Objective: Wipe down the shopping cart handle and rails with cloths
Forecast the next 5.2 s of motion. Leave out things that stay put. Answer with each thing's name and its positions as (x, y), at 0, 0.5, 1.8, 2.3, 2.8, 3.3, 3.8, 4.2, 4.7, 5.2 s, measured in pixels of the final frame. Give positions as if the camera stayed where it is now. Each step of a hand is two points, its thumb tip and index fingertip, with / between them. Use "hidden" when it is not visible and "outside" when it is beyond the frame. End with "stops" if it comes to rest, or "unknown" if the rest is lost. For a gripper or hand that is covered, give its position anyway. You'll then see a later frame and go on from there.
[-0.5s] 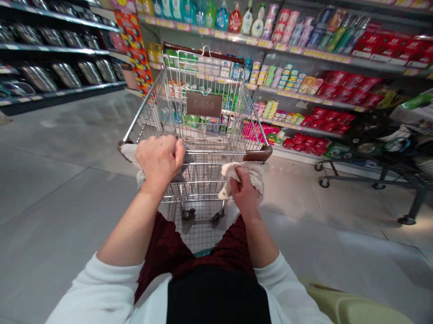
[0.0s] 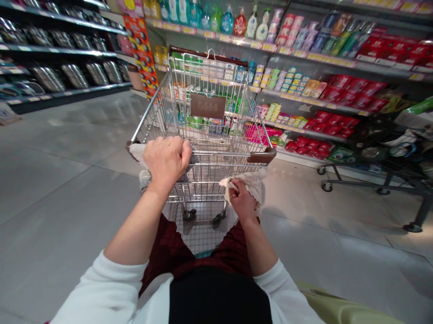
cream cleaning cloth: (245, 185) (236, 184) (234, 174) (230, 182) (238, 187) (247, 194) (262, 176) (259, 185) (256, 176) (262, 182)
right hand: (233, 189)/(230, 182) (228, 185)/(228, 176) (219, 185)/(218, 173) (216, 193)/(215, 184) unknown

